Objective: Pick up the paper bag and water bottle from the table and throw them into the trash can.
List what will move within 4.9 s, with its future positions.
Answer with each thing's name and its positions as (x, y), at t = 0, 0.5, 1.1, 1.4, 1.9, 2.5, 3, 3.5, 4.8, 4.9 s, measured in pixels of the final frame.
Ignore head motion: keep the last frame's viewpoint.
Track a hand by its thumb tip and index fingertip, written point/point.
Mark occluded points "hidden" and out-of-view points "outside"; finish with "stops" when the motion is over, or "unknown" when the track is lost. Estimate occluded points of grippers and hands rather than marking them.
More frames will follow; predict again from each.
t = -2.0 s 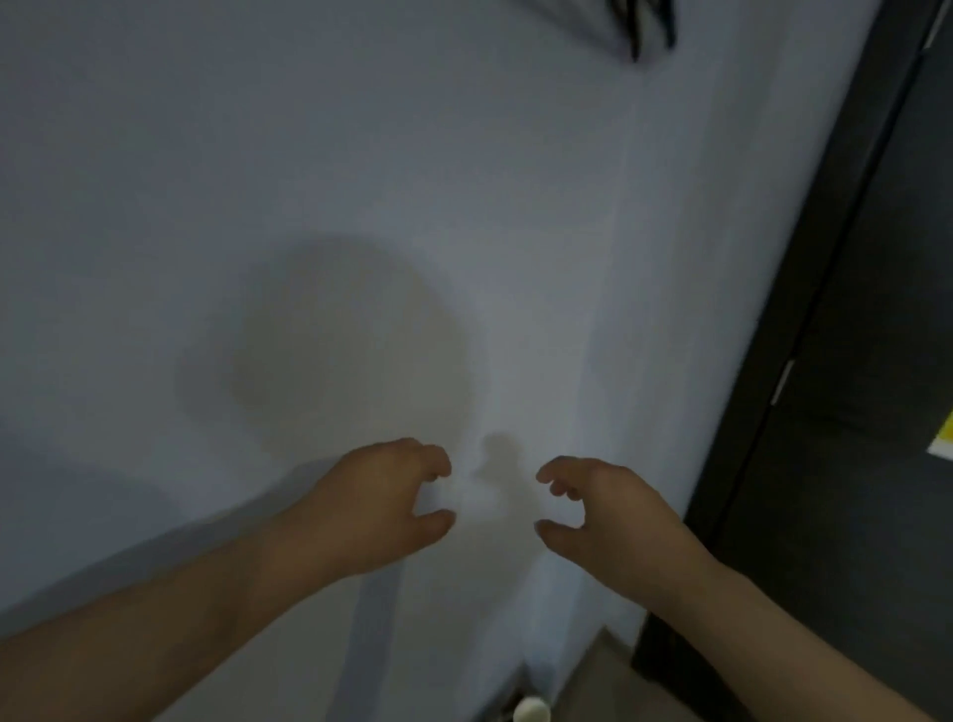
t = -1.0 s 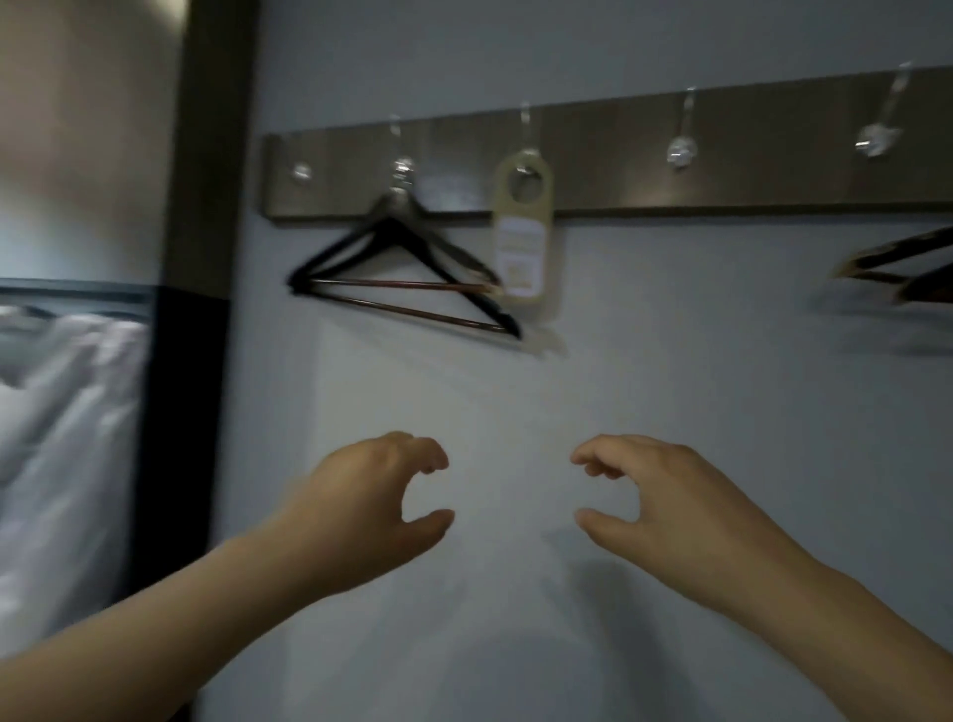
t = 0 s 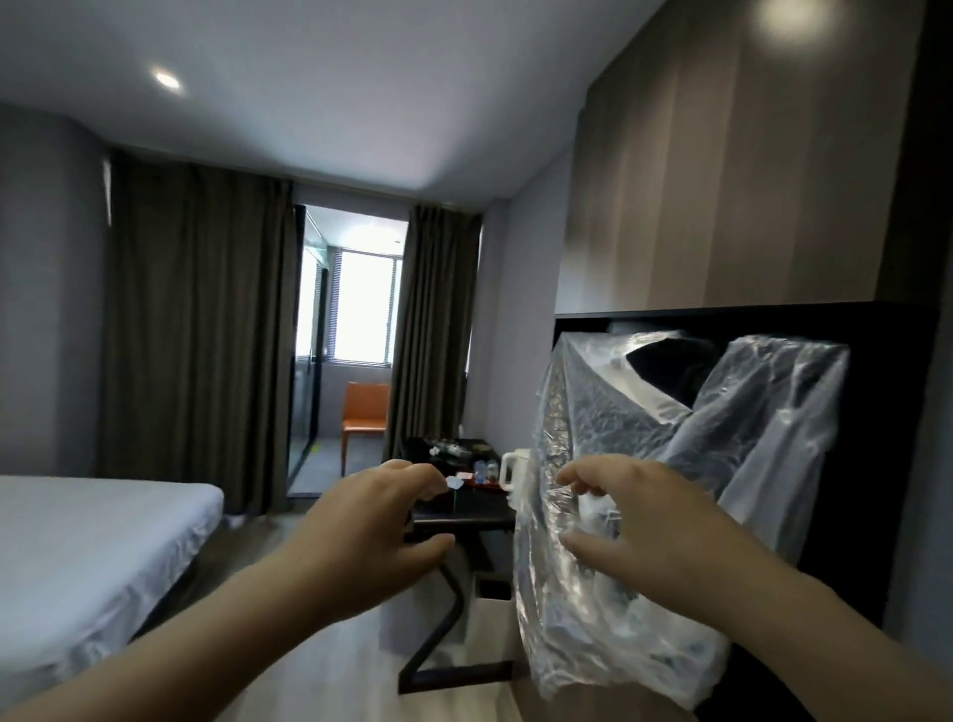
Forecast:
left hand: (466, 536)/(466, 482) (477, 459)/(472, 432) (403, 418)/(404, 404) (393, 415)/(395, 404) (406, 401)/(406, 392) (395, 396)/(398, 391) (396, 403)/(400, 399) (415, 410)/(418, 408) (448, 459)/(452, 461) (448, 462)/(452, 464)
right hand: (552, 529)/(542, 470) (543, 449)/(539, 419) (450, 411)/(451, 396) (436, 408)/(437, 396) (440, 399)/(442, 389) (423, 402)/(427, 396) (422, 410)/(429, 405) (438, 420)/(444, 415) (461, 450)/(471, 452) (461, 452)/(471, 455)

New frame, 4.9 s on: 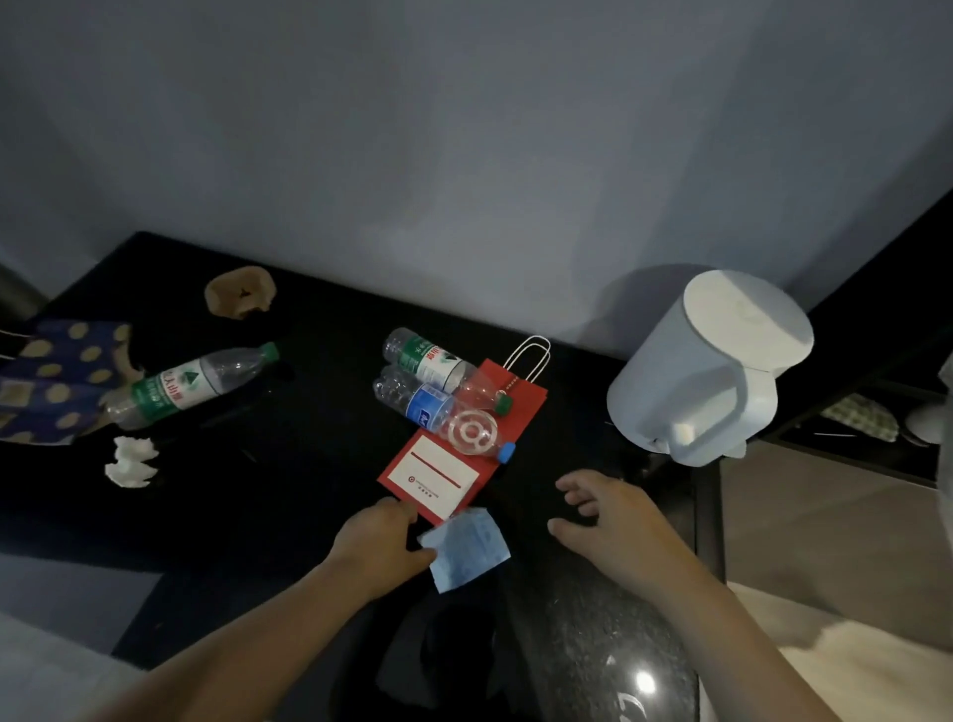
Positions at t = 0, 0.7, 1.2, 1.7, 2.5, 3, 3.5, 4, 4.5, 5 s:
red paper bag: (463, 445) (463, 445) (463, 445) (463, 445) (463, 445) (469, 445) (457, 434) (439, 412) (498, 202) hidden
light blue wrapper: (466, 549) (468, 549) (433, 503) (400, 529) (411, 470) (421, 475) (412, 455) (398, 434) (384, 299) hidden
blue-label water bottle: (439, 414) (439, 414) (439, 414) (439, 414) (431, 408) (472, 394) (508, 396) (543, 378) (675, 299) hidden
green-label water bottle: (445, 371) (445, 371) (445, 371) (445, 371) (445, 371) (460, 330) (456, 299) (456, 299) hidden hidden
left hand: (438, 546)/(425, 518) (440, 537)/(424, 531) (403, 489)/(390, 489) (385, 514)/(372, 507) (402, 467)/(387, 448) (420, 468)/(402, 444) (419, 449)/(420, 438) (401, 425)/(403, 403) (388, 275)/(362, 272) unknown
right hand: (546, 519)/(552, 474) (532, 517)/(544, 484) (513, 504)/(523, 475) (495, 490)/(507, 462) (446, 439)/(458, 396) (471, 426)/(503, 372) (493, 430)/(517, 407) (526, 422)/(551, 392) (593, 367)/(697, 306) unknown

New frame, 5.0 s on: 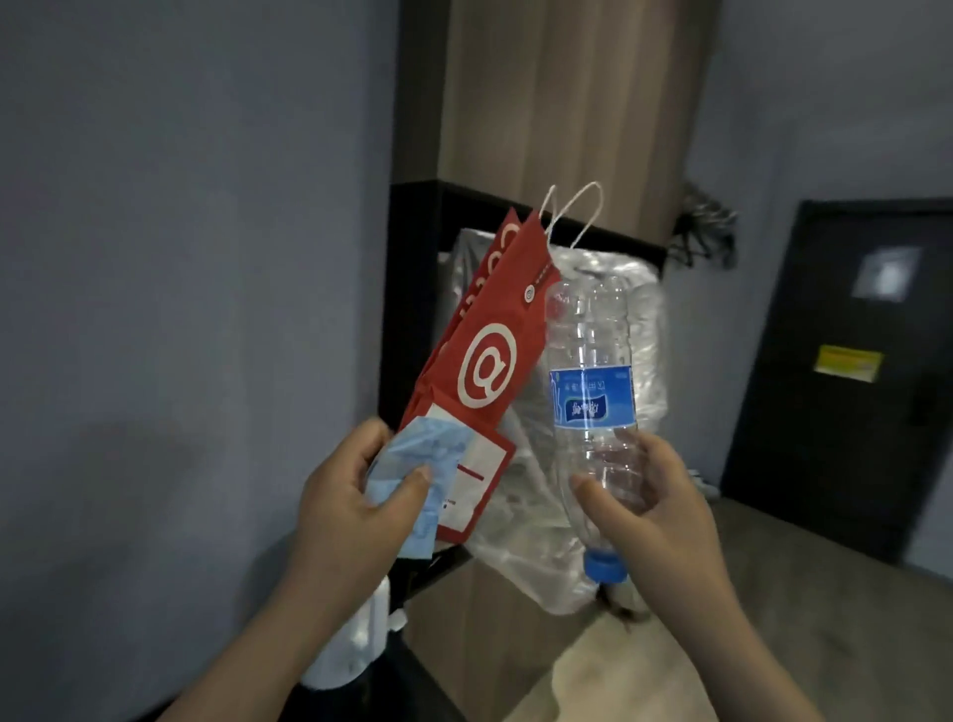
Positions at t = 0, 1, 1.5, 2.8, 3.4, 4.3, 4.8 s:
red paper bag: (479, 380) outside outside (786, 354) (759, 367) (700, 407) (689, 440)
light blue wrapper: (417, 479) outside (921, 405) (771, 367) (750, 375) (695, 414) (686, 450)
blue-label water bottle: (596, 417) outside outside (844, 378) (802, 390) (724, 445) (707, 484)
left hand: (428, 463)/(408, 473) outside (928, 400)/(923, 398) (769, 368)/(777, 362) (750, 375)/(752, 371) (693, 411)/(693, 415) (685, 449)/(683, 450)
right hand: (573, 486)/(600, 438) outside outside (839, 384)/(850, 374) (805, 390)/(810, 385) (731, 432)/(734, 430) (713, 467)/(712, 468)

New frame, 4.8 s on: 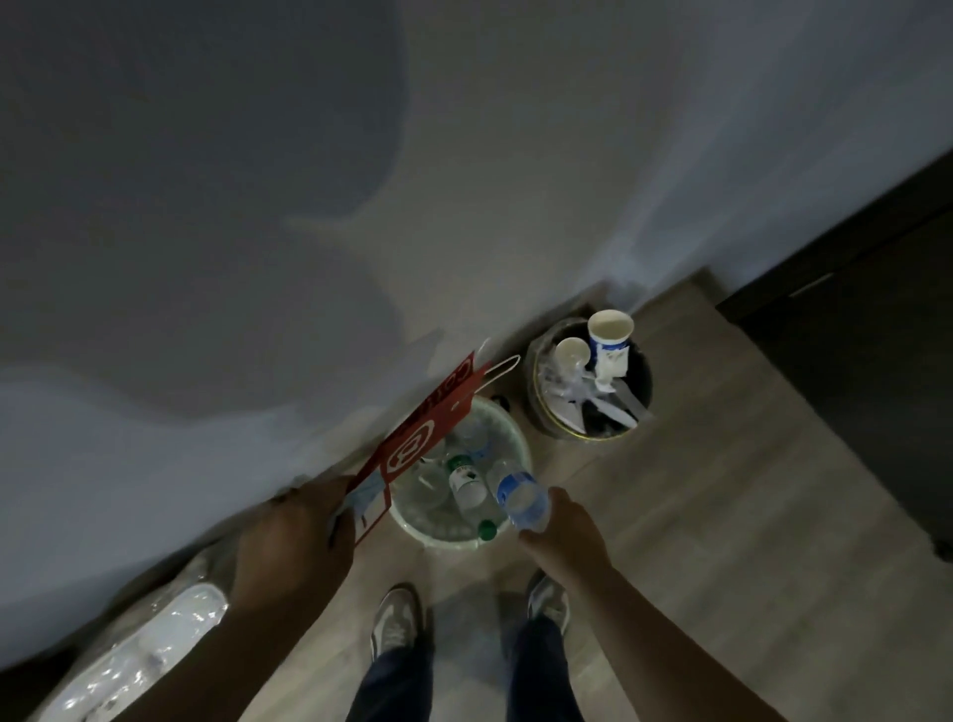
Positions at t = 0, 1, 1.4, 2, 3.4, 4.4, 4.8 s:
red paper bag: (412, 445) (579, 395) (635, 386) (607, 408) (607, 402) (633, 392) (633, 392)
light blue wrapper: (365, 499) (537, 419) (600, 377) hidden hidden (617, 398) (617, 398)
left hand: (351, 503)/(357, 485) (545, 402)/(541, 401) (609, 368)/(593, 366) (600, 369)/(597, 355) (613, 397)/(605, 395) (792, 279)/(742, 261) unknown
right hand: (518, 531)/(537, 504) (624, 487)/(635, 462) (675, 482)/(683, 457) (662, 452)/(672, 437) (678, 436)/(688, 427) (893, 325)/(882, 277) unknown

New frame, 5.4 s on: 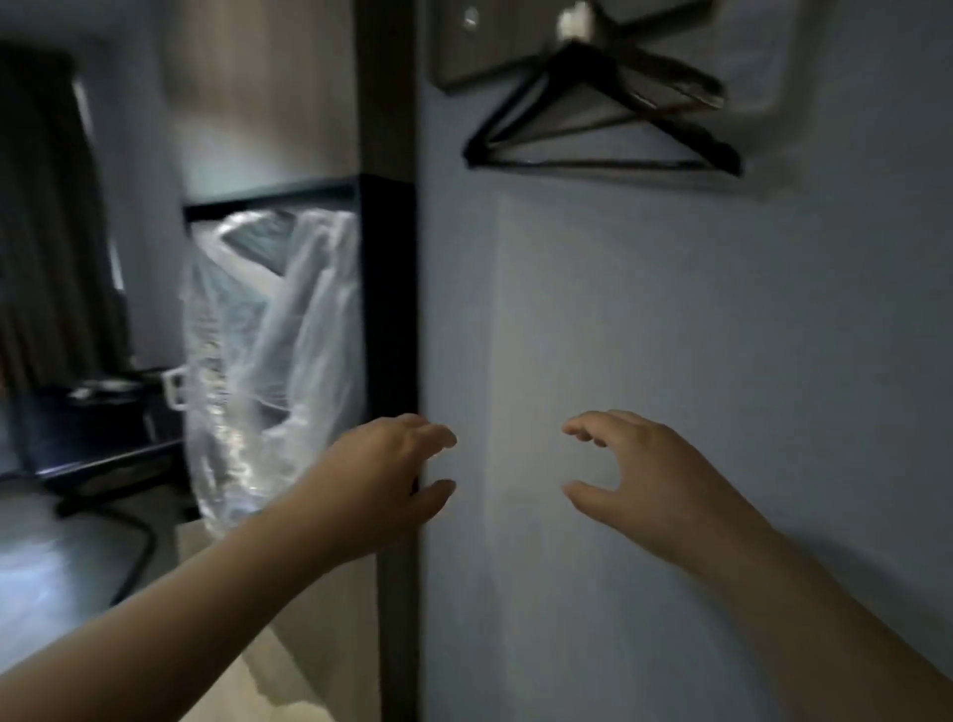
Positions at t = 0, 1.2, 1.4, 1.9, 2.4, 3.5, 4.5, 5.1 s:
left hand: (459, 479)/(464, 432) outside outside outside outside outside (4, 341)/(15, 337) (44, 359)/(54, 359)
right hand: (559, 479)/(553, 421) (69, 349)/(67, 315) (57, 348)/(54, 319) outside outside/(1, 314) outside (41, 345)/(55, 340) (73, 356)/(86, 353)

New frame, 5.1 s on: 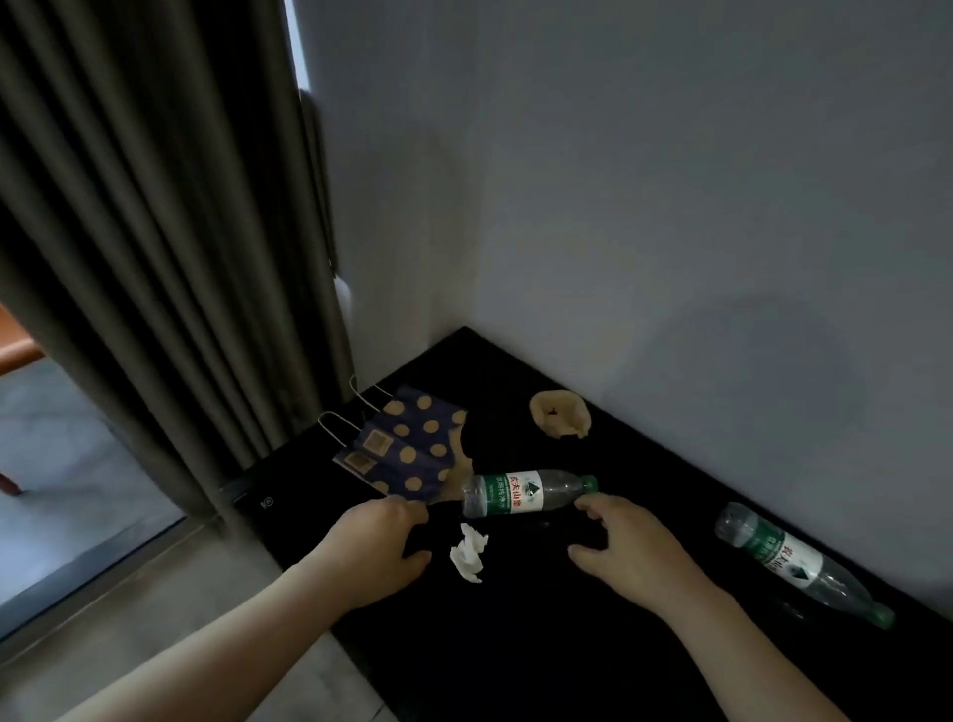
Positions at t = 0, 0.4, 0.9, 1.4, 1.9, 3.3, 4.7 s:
green-label water bottle: (526, 491) (521, 494) (529, 507) (532, 476) (481, 453) (694, 642) hidden
crumpled white tissue: (469, 552) (469, 552) (472, 553) (455, 488) (383, 439) (536, 508) hidden
blue polka-dot paper bag: (407, 445) (407, 445) (407, 445) (407, 445) (414, 447) (592, 520) hidden
left hand: (437, 551)/(437, 516) (472, 526)/(467, 501) (478, 548)/(485, 517) (460, 478)/(452, 467) (384, 435)/(372, 428) (545, 514)/(543, 476) unknown
right hand: (565, 545)/(564, 494) (531, 501)/(530, 463) (532, 518)/(550, 487) (514, 485)/(541, 467) (458, 458)/(486, 443) (616, 674)/(685, 674) unknown

